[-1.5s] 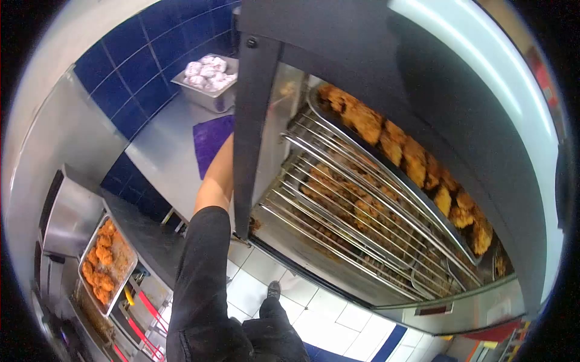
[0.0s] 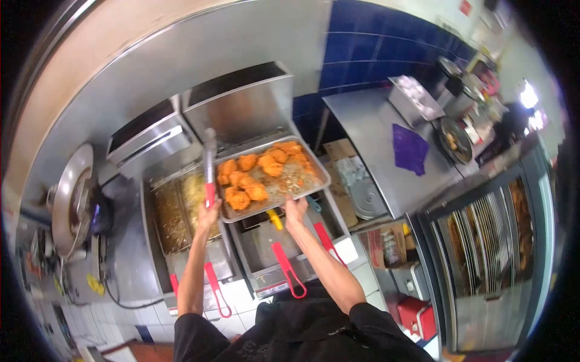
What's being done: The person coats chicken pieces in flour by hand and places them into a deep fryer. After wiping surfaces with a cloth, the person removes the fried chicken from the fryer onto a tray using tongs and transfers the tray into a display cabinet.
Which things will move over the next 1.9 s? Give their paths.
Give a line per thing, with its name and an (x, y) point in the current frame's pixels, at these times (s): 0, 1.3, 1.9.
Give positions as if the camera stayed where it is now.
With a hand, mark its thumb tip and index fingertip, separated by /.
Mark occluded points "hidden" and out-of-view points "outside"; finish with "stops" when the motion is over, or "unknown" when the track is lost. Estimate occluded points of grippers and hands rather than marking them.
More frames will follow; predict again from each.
metal tray of fried chicken: (270, 177) (424, 172) (424, 172)
red-handled metal tongs: (210, 170) (410, 166) (439, 183)
left hand: (219, 200)/(216, 200) (408, 191)/(401, 182) (436, 193)/(433, 184)
right hand: (287, 194)/(290, 189) (495, 298)/(494, 297) (498, 288)/(495, 289)

